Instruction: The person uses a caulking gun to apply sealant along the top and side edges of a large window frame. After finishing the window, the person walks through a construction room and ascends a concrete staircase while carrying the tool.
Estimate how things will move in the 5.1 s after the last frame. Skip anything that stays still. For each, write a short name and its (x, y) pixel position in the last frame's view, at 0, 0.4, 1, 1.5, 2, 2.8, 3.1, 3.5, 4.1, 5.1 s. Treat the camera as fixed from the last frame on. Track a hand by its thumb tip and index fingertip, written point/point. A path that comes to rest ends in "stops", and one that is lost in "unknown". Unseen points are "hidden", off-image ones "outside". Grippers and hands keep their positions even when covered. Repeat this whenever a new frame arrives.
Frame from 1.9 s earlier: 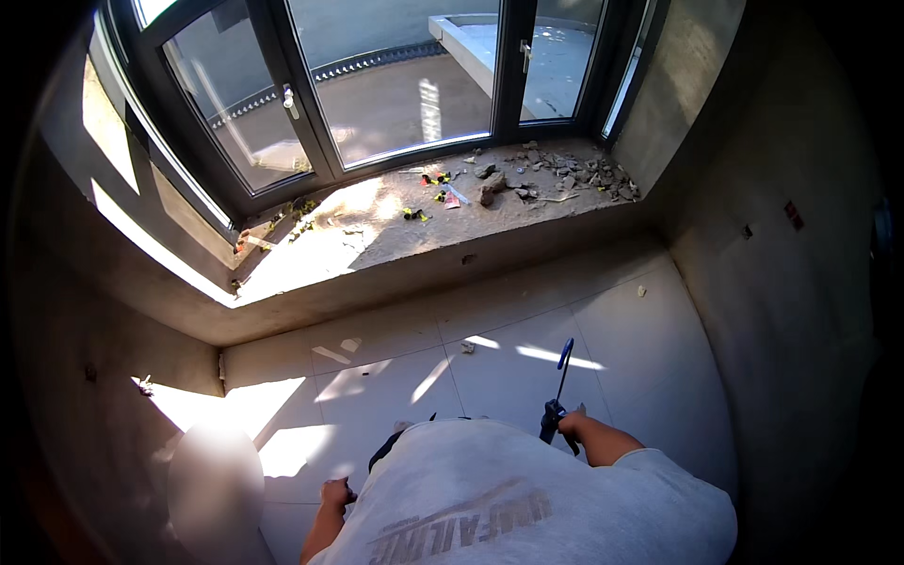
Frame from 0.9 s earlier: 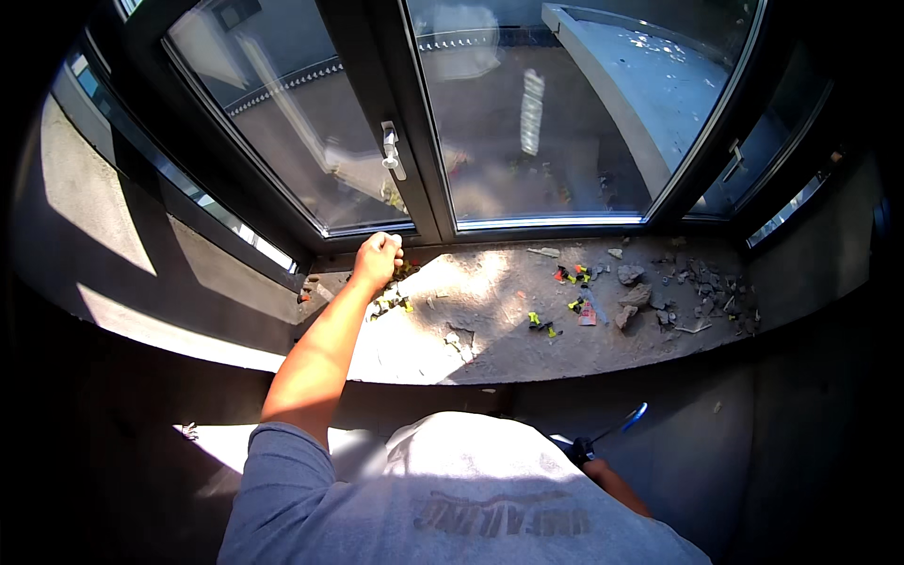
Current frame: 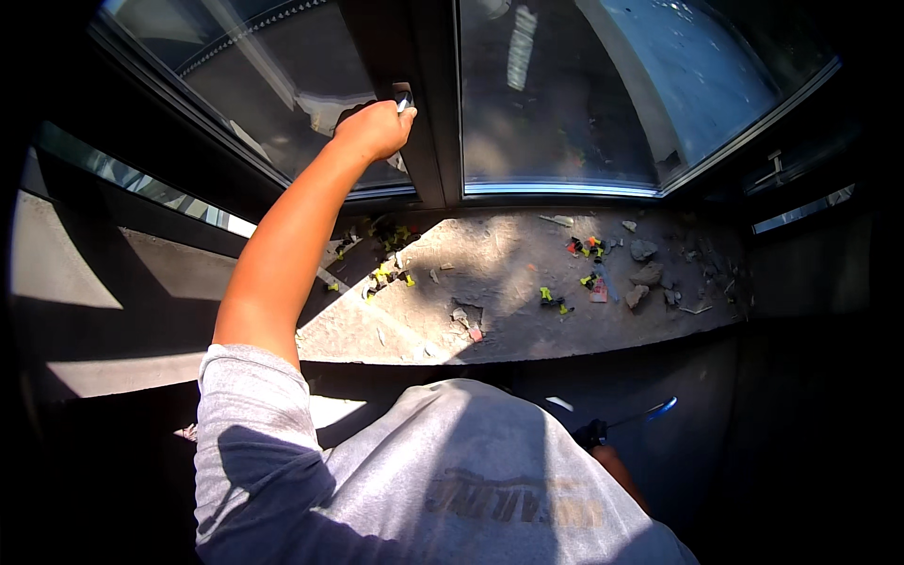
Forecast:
blue caulking gun: (589, 434) (588, 420) (601, 401) (597, 387) (594, 392) (482, 308) (448, 295) (398, 259) (368, 224) (359, 207)
dark-framed window sash with silver handle: (282, 71) (250, 99) (146, 252) (137, 276) (134, 285) (189, 308) stops
left hand: (418, 111)/(394, 125) (396, 160)/(378, 167) (229, 387)/(221, 372) (170, 389)/(173, 377) (168, 394)/(174, 385) (392, 300)/(416, 308) (387, 264)/(402, 269) (359, 226)/(366, 231) (333, 200)/(339, 204) (324, 190)/(331, 193)
right hand: (585, 453)/(588, 458) (589, 442)/(594, 445) (600, 422)/(606, 425) (599, 406)/(606, 413) (589, 414)/(596, 418) (553, 381)/(547, 355) (518, 361)/(508, 346) (430, 327)/(426, 299) (383, 268)/(378, 253) (371, 245)/(367, 238)

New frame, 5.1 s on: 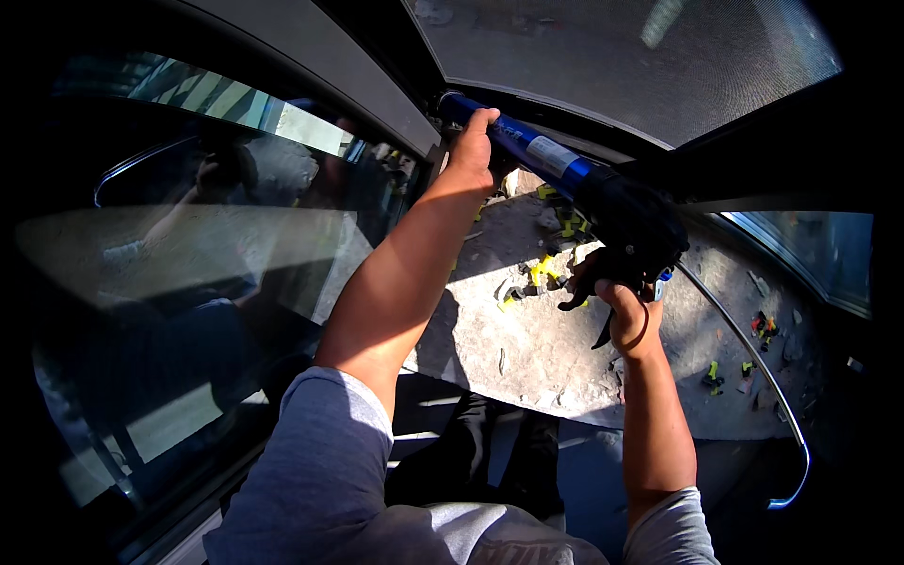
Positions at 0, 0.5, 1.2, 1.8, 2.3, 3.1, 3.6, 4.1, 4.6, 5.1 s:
blue caulking gun: (579, 179) (578, 190) (589, 187) (607, 174) (601, 176) (580, 190) (577, 194) (588, 188) (601, 181) (639, 241)
left hand: (494, 107)/(499, 116) (495, 114)/(499, 121) (503, 111)/(507, 118) (515, 107)/(517, 116) (513, 106)/(517, 114) (499, 115)/(503, 120) (498, 117)/(504, 123) (505, 115)/(509, 122) (516, 114)/(516, 120) (554, 153)/(560, 160)
right hand: (606, 292)/(591, 263) (601, 297)/(588, 273) (615, 288)/(595, 267) (641, 273)/(616, 257) (634, 293)/(610, 253) (607, 301)/(595, 267) (603, 303)/(593, 262) (615, 303)/(594, 269) (694, 274)/(618, 249) (681, 377)/(657, 318)

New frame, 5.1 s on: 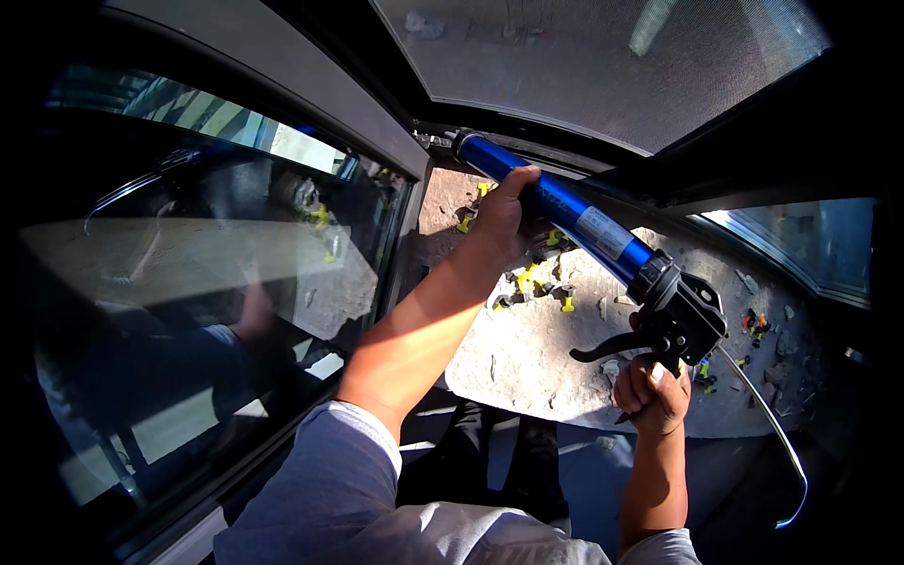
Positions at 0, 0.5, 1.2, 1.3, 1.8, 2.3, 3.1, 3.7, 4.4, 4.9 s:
blue caulking gun: (614, 247) (674, 407) (595, 474) (568, 469) (537, 384) (543, 320) (555, 302) (537, 379) (516, 412) (496, 391)
left hand: (534, 170)/(542, 175) (683, 446)/(688, 453) outside/(588, 549) outside/(553, 542) (479, 508)/(490, 498) (526, 416)/(524, 380) (543, 389)/(550, 368) (503, 453)/(511, 435) (476, 487)/(477, 456) (460, 488)/(465, 449)
right hand: (660, 371)/(636, 319) (691, 498)/(678, 513) (657, 393)/(618, 392) (641, 380)/(605, 381) (608, 275)/(587, 283) (610, 225)/(591, 239) (613, 219)/(600, 229) (608, 305)/(595, 311) (573, 350)/(561, 355) (552, 323)/(541, 328)

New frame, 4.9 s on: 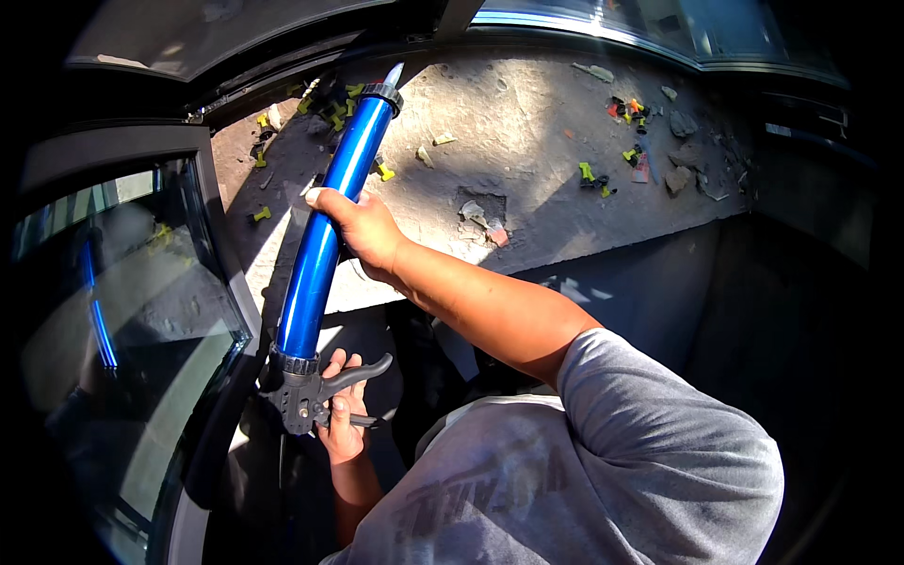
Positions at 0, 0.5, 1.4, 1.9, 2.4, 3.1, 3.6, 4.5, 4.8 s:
blue caulking gun: (308, 290) (320, 224) (368, 184) (372, 186) (342, 173) (337, 171) (332, 167) (287, 90) (267, 68)
left hand: (341, 401)/(331, 361) (348, 311)/(349, 285) (392, 264)/(392, 249) (399, 260)/(399, 251) (356, 253)/(369, 250) (349, 242)/(364, 243) (346, 240)/(357, 242) (268, 167)/(282, 158) (233, 140)/(251, 143)
right hand: (314, 197)/(321, 208) (340, 104)/(340, 127) (393, 79)/(377, 90) (397, 81)/(380, 95) (384, 73)/(368, 90) (379, 72)/(367, 87) (377, 68)/(366, 85) (380, 16)/(349, 33) (370, 9)/(341, 17)

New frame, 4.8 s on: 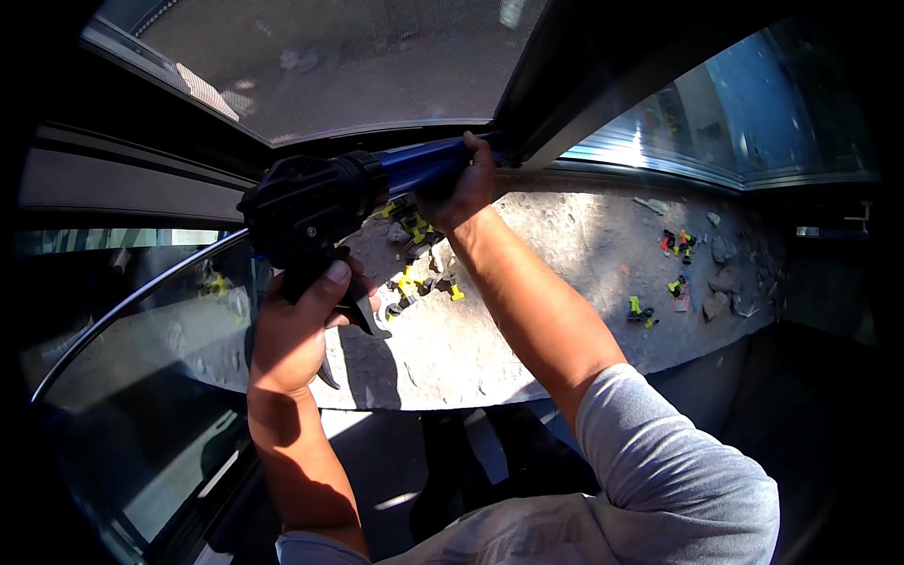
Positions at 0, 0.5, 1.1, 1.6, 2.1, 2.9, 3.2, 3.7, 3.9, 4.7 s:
blue caulking gun: (370, 179) (370, 176) (363, 200) (386, 258) (591, 495) outside (677, 516) (661, 498) (640, 515) (606, 547)
left hand: (342, 263)/(354, 265) (337, 259)/(351, 262) (238, 298)/(321, 295) (241, 386)/(310, 443) outside outside unknown
right hand: (469, 134)/(437, 132) (471, 133)/(436, 128) (466, 144)/(434, 148) (506, 199)/(457, 198) (600, 500)/(532, 503) outside (683, 539)/(680, 541) (648, 516)/(645, 516) (632, 527)/(631, 525) (599, 554)/(598, 555)

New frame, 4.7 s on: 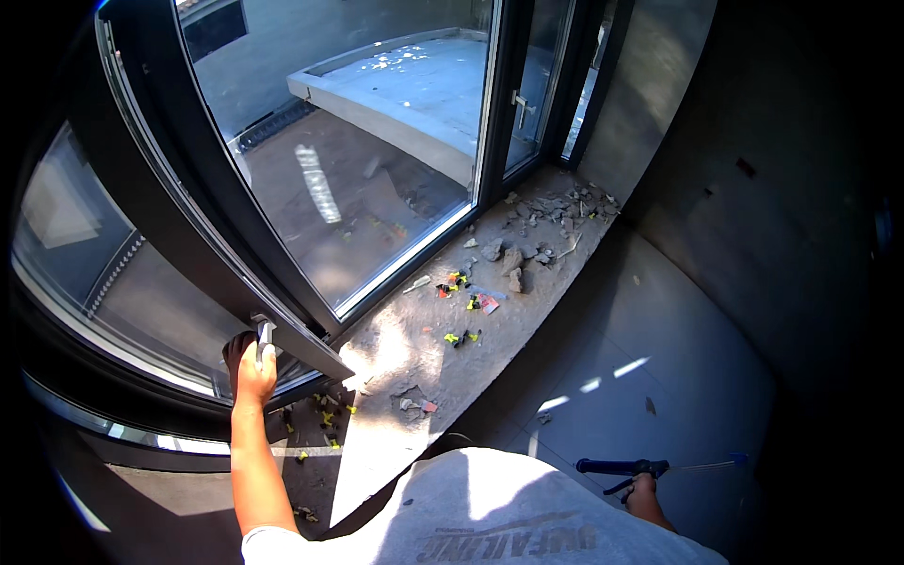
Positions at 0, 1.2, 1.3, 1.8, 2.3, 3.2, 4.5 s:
blue caulking gun: (636, 468) (624, 494) (628, 494) (639, 488) (651, 442) (695, 349) (687, 287)
dark-framed window sash with silver handle: (127, 275) (135, 255) (142, 252) (181, 302) stops
dark-framed window sash with silver handle: (534, 85) (534, 85) (534, 85) (534, 85) (534, 85) (530, 86) (589, 109)
left hand: (272, 350)/(262, 344) (248, 268)/(258, 267) (251, 273)/(260, 273) (447, 436)/(439, 437) (481, 340)/(478, 345) (508, 107)/(505, 111) (615, 172)/(605, 172)
right hand: (638, 477)/(637, 478) (626, 500)/(625, 503) (629, 504)/(628, 506) (639, 490)/(637, 493) (640, 460)/(643, 461) (686, 338)/(688, 339) (695, 296)/(697, 299)

